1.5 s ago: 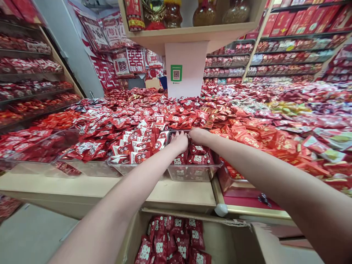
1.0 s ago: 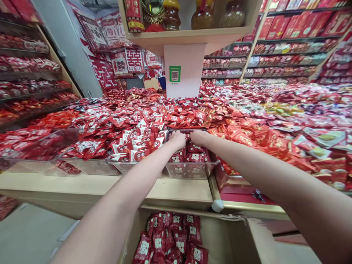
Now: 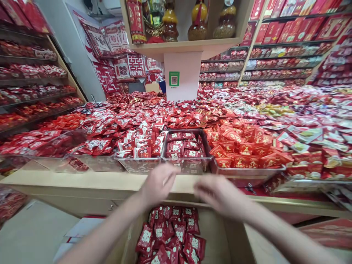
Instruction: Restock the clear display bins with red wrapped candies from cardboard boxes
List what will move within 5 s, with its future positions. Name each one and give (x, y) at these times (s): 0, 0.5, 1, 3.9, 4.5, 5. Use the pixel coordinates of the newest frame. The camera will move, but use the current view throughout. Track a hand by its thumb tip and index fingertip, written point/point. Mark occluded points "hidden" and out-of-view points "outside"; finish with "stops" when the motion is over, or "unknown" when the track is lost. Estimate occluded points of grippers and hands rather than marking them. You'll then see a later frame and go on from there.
red wrapped candy: hidden hidden hidden (219, 234) (215, 218) (216, 214)
left hand: (177, 176)/(184, 170) (168, 254)/(175, 248) (193, 220)/(193, 202) (176, 146)/(179, 144) (171, 151)/(179, 151) (172, 151)/(184, 147)
right hand: (195, 191)/(192, 192) outside/(185, 251) unknown

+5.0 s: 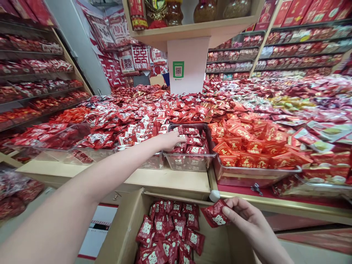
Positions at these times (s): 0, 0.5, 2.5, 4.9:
red wrapped candy: (216, 214) (199, 166) (180, 138) hidden
right hand: (224, 209)/(227, 213) (208, 158)/(212, 162) (185, 144)/(186, 141) (184, 133)/(190, 133)

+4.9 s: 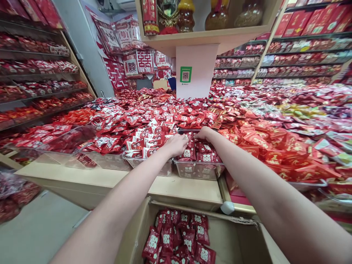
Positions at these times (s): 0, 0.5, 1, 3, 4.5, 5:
left hand: (186, 145)/(188, 142) (191, 146)/(190, 143) (189, 140)/(190, 141) (199, 150)/(199, 143) (183, 137)/(189, 136) (198, 137)/(202, 136)

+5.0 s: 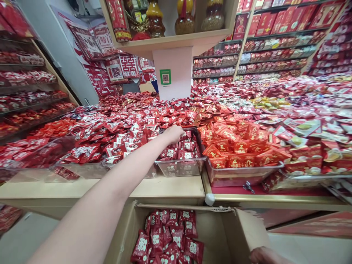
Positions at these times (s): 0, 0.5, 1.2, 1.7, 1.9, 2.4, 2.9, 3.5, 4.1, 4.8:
red wrapped candy: hidden hidden outside (164, 240) (140, 208) (168, 144) (171, 148) (172, 161) (181, 213) (176, 150)
red wrapped candy: hidden hidden hidden hidden hidden hidden hidden (149, 176) (150, 193) (151, 214)
left hand: (179, 138)/(183, 137) (180, 226)/(189, 221) (159, 199)/(164, 191) (170, 243)/(172, 233) (149, 205)/(146, 202) (162, 150)/(165, 146) (167, 152)/(164, 148) (167, 156)/(169, 163) (168, 204)/(167, 222) (155, 187)/(160, 191)

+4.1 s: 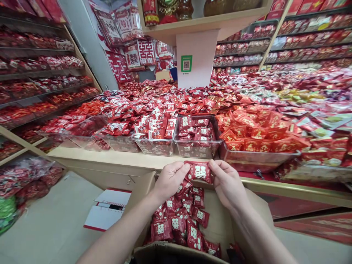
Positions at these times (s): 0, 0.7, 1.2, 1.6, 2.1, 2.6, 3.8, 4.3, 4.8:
red wrapped candy: (199, 172) (192, 132) (189, 135) (183, 135) hidden hidden hidden hidden hidden
red wrapped candy: (172, 158) (172, 173) (170, 191) (172, 193) (174, 196) (175, 197) (175, 201) (174, 194) (172, 186)
left hand: (188, 165)/(186, 177) (177, 154)/(180, 159) (172, 179)/(175, 187) (174, 183)/(177, 190) (175, 188)/(177, 195) (175, 189)/(178, 196) (175, 193)/(177, 201) (176, 196)/(178, 204) (177, 197)/(179, 205)
right hand: (212, 161)/(211, 169) (189, 130)/(191, 132) (191, 133)/(190, 133) (189, 140)/(186, 141) (189, 135)/(187, 137) (185, 138)/(184, 140) (187, 125)/(191, 125) (185, 124)/(188, 124) (189, 125)/(191, 126)

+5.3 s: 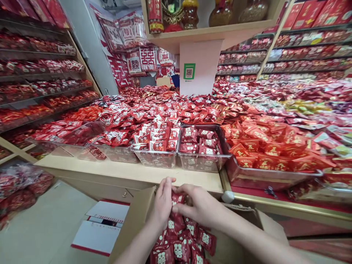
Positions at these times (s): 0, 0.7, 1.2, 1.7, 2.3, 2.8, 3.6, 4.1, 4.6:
red wrapped candy: (177, 201) (211, 203) (214, 184) (270, 158) (255, 161) (229, 164) (203, 135) hidden hidden
left hand: (169, 178)/(175, 180) (203, 189)/(211, 188) (216, 188)/(210, 162) (204, 134)/(210, 132) (246, 162)/(247, 147) (235, 175)/(229, 163) (208, 138)/(212, 132) (213, 137)/(211, 129) (215, 135)/(214, 127)
right hand: (174, 210)/(174, 198) (229, 205)/(224, 200) (220, 196)/(218, 178) (278, 169)/(278, 154) (258, 173)/(268, 166) (238, 173)/(229, 155) (206, 142)/(204, 135) (236, 158)/(230, 154) unknown

